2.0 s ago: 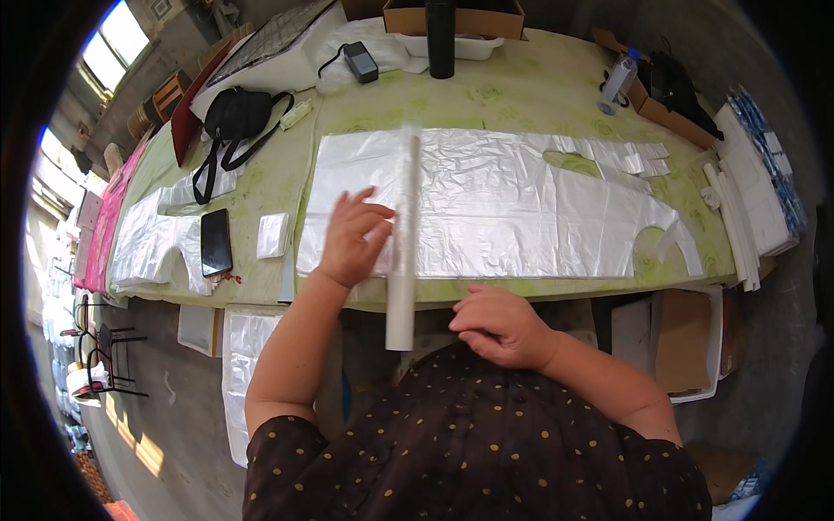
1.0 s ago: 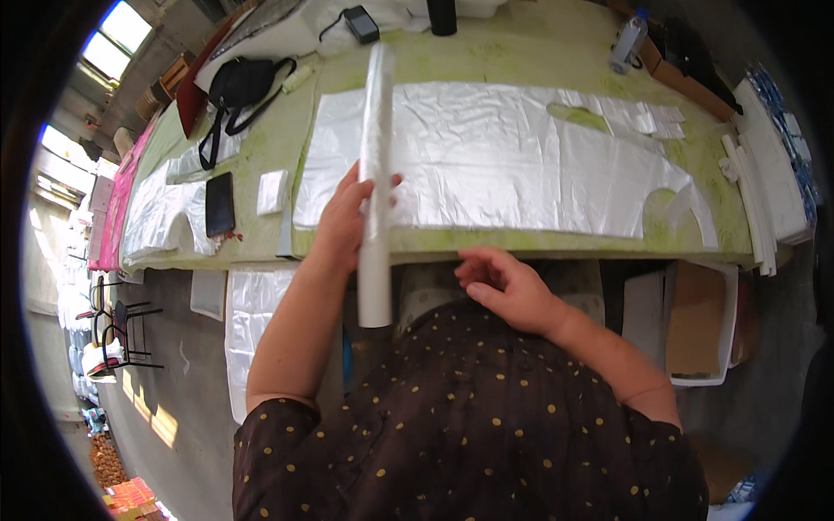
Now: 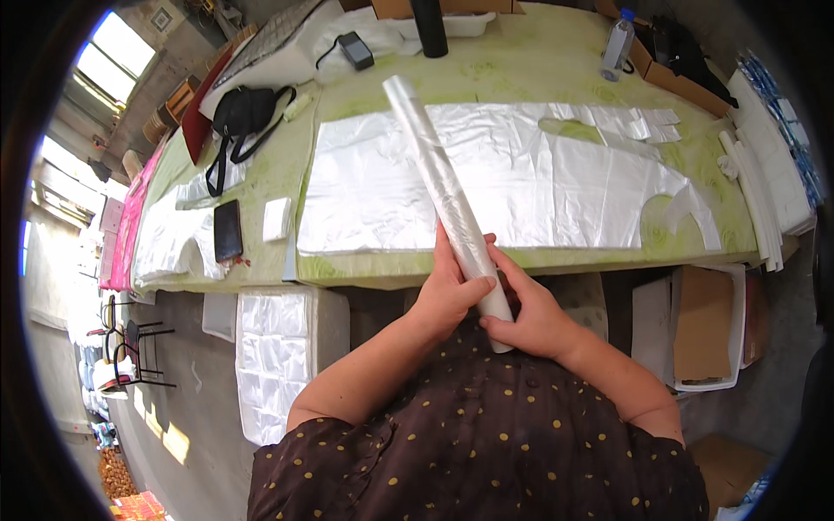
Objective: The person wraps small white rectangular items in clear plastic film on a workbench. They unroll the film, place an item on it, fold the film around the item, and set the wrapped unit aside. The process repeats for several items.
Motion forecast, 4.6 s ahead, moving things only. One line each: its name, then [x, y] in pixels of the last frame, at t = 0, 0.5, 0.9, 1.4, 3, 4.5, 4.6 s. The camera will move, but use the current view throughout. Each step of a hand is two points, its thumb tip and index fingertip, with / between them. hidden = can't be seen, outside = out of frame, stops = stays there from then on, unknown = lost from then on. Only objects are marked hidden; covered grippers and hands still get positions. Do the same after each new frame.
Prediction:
white rolling tube: [452, 208] [489, 205] [543, 203] [535, 232] [624, 324] [600, 149] [599, 148]
thin translucent plastic sheet: [443, 189] [479, 190] [534, 191] [527, 219] [516, 211] [502, 199] [502, 197]
left hand: [487, 278]/[454, 216] [530, 239]/[514, 223] [525, 249]/[521, 216] [467, 123]/[464, 132] [494, 142]/[476, 106] [478, 172]/[490, 147] [471, 152]/[479, 131]
right hand: [484, 324]/[490, 247] [528, 321]/[537, 257] [566, 323]/[580, 261] [567, 339]/[576, 279] [623, 418]/[631, 379] [639, 213]/[647, 184] [639, 214]/[647, 185]

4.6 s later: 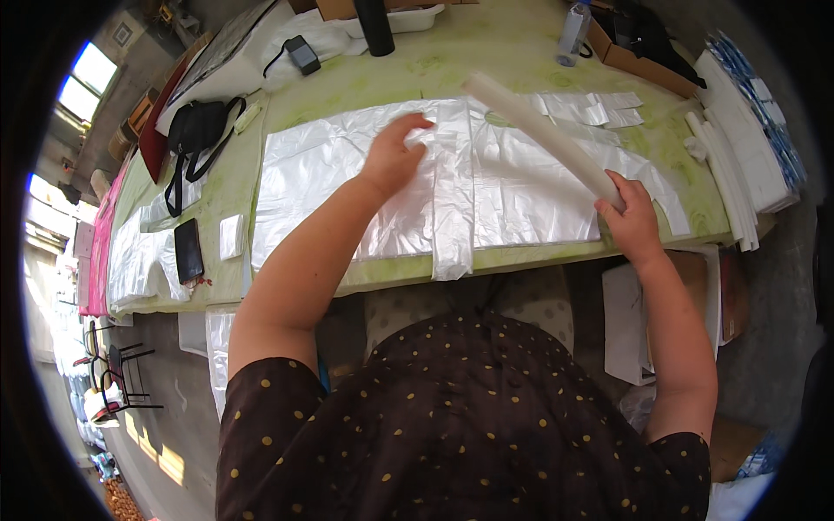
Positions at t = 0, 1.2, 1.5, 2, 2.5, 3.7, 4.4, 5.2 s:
white rolling tube: [553, 138] [583, 166] [591, 167] stops
thin translucent plastic sheet: [452, 195] [460, 223] [460, 236] [459, 204] [458, 201] [466, 226] [483, 214] [487, 211]
left hand: [417, 152]/[425, 129] [435, 301]/[459, 224] [426, 288]/[462, 249] [447, 232]/[425, 182] [472, 240]/[468, 192] [459, 268]/[469, 217] [457, 219]/[456, 190] [486, 241]/[487, 195]
right hand: [599, 204]/[606, 173] [621, 214]/[627, 181] [520, 280]/[502, 251] [482, 216]/[483, 218] [473, 218]/[481, 209] [484, 260]/[485, 248] [497, 230]/[504, 229] [497, 219]/[500, 190]

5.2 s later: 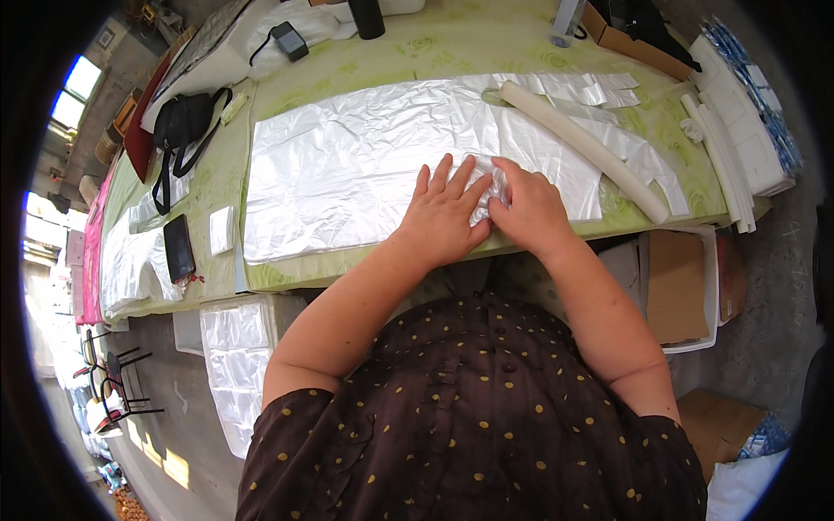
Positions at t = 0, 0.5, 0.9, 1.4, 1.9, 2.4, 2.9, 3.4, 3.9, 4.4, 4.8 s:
white rolling tube: [590, 146] [590, 146] [590, 146] [590, 146] [590, 146] [590, 146] [587, 151] [501, 190] [492, 197] stops
thin translucent plastic sheet: [487, 190] [475, 220] [472, 296] [457, 289] [217, 220] [222, 217] [219, 226] stops
thin translucent plastic sheet: [440, 146] [440, 146] [440, 146] [440, 146] [440, 146] [440, 146] [440, 146] [440, 146] [451, 165] [441, 167] [440, 163]
left hand: [486, 222]/[485, 175] [463, 284]/[468, 274] [467, 282]/[470, 267] [441, 294]/[437, 289] [209, 223]/[211, 211] [236, 218]/[203, 210] [359, 194]/[333, 146] [496, 182]/[500, 151] [547, 203]/[548, 187] [540, 181]/[533, 178] [562, 163]/[549, 151]
right hand: [497, 199]/[499, 170] [494, 239]/[485, 204] [485, 275]/[483, 257] [488, 260]/[486, 246] [495, 265]/[491, 254] [527, 251]/[527, 243] [608, 193]/[603, 158] [506, 244]/[513, 203] [547, 259]/[550, 237] [566, 231]/[569, 210] [582, 162]/[589, 121]

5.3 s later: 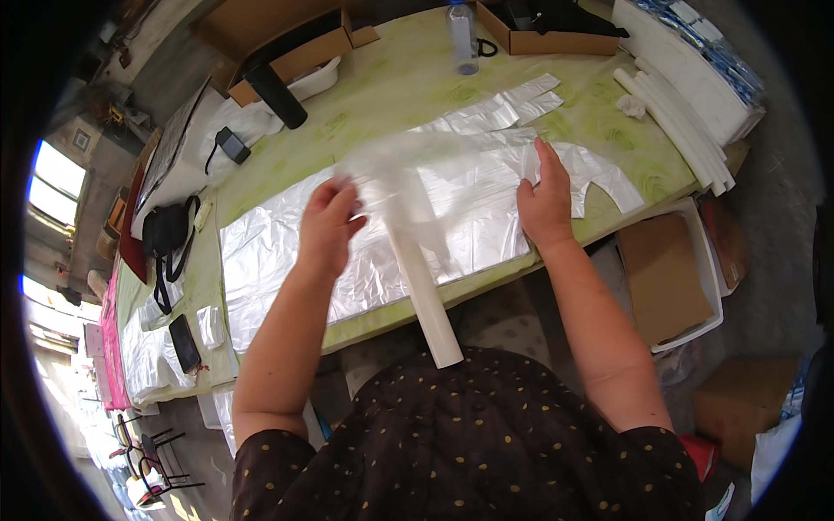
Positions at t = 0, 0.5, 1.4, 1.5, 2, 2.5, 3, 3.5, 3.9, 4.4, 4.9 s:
white rolling tube: [414, 267] [414, 267] [391, 268] [382, 273] [350, 285] [351, 283] [352, 284] [358, 278] [329, 291] [293, 308] [250, 320]
thin translucent plastic sheet: [391, 232] [396, 236] [390, 233] [394, 234] [372, 239] [344, 242] [351, 232] [358, 231] [331, 244] [297, 261] [256, 272]
left hand: [352, 188]/[350, 182] [366, 235]/[355, 205] [391, 245]/[393, 228] [379, 245]/[374, 224] [353, 293]/[345, 267] [354, 298]/[346, 269] [354, 287]/[309, 237] [347, 277]/[317, 244] [292, 273]/[297, 292] [294, 322]/[289, 309] [265, 311]/[236, 283]
right hand: [526, 182]/[535, 143] [524, 182]/[523, 158] [407, 319]/[397, 303] [416, 313]/[407, 297] [384, 228]/[382, 196] [324, 297]/[299, 265] [385, 293]/[371, 262] [464, 147]/[482, 111] [342, 358]/[331, 344] [347, 386]/[339, 381] [365, 378]/[360, 374]

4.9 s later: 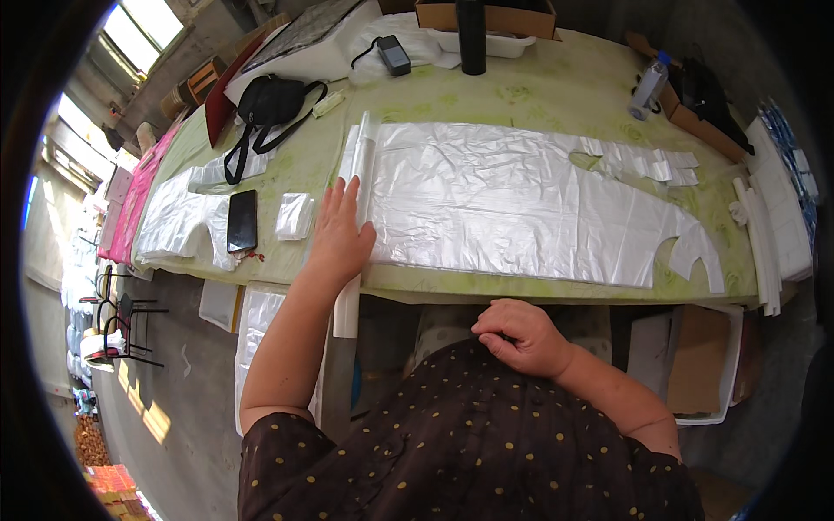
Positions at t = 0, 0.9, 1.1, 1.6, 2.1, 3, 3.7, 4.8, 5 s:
white rolling tube: [353, 228] [474, 220] [491, 228] [520, 223] [562, 261] [590, 358] [598, 277] [614, 227] [588, 238]
thin translucent plastic sheet: [358, 185] [463, 171] [483, 190] [513, 199] [553, 245] [525, 233] [525, 255] [525, 247] [522, 245]
left hand: [373, 227]/[353, 184] [480, 198]/[483, 198] [508, 229]/[498, 213] [546, 294]/[539, 264] [519, 162]/[491, 140] [492, 163]/[485, 158] [507, 300]/[540, 261] [494, 240]/[519, 201] [519, 167]/[532, 160]
right hand: [481, 339]/[480, 333] [486, 331]/[512, 263] [498, 329]/[527, 261] [535, 338]/[550, 269] [579, 371]/[587, 313] [616, 450]/[621, 422] [642, 344]/[651, 316] [660, 284]/[671, 257] [645, 280]/[651, 251]

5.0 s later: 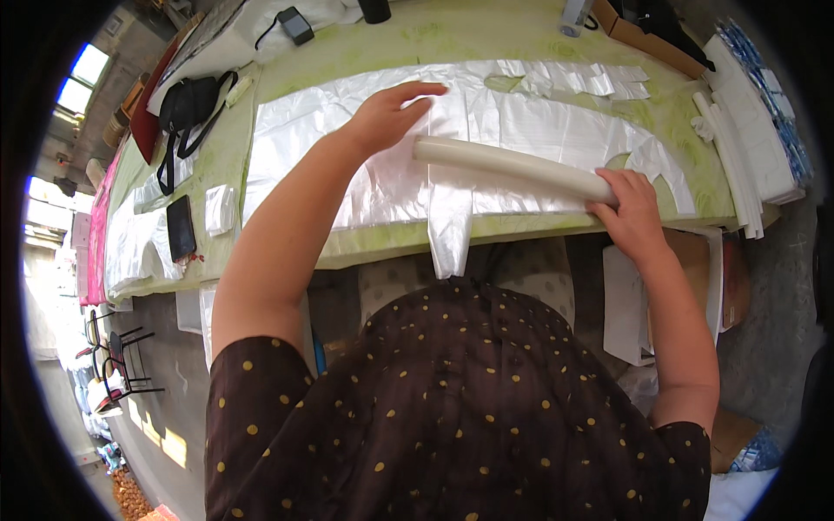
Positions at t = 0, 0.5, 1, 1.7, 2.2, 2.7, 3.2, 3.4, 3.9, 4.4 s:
white rolling tube: [524, 167] [546, 240] [591, 143] stops
thin translucent plastic sheet: [450, 186] [453, 182] [448, 199] [442, 168] [454, 177] [451, 181] [451, 205] [446, 192] [443, 171] [447, 166]
left hand: [427, 105]/[443, 94] [453, 131]/[461, 98] [423, 256]/[459, 218] [433, 203]/[406, 150] [462, 210]/[455, 162] [463, 219]/[463, 161] [441, 250]/[455, 193] [431, 227]/[438, 182] [420, 188]/[411, 163] [447, 194]/[439, 152]
right hand: [598, 206]/[601, 173] [624, 253]/[624, 218] [558, 234]/[548, 197] [462, 188]/[472, 183] [465, 193]/[475, 175] [469, 197]/[470, 190] [488, 227]/[476, 209] [484, 207]/[462, 189] [464, 185]/[475, 186] [469, 178]/[468, 156]

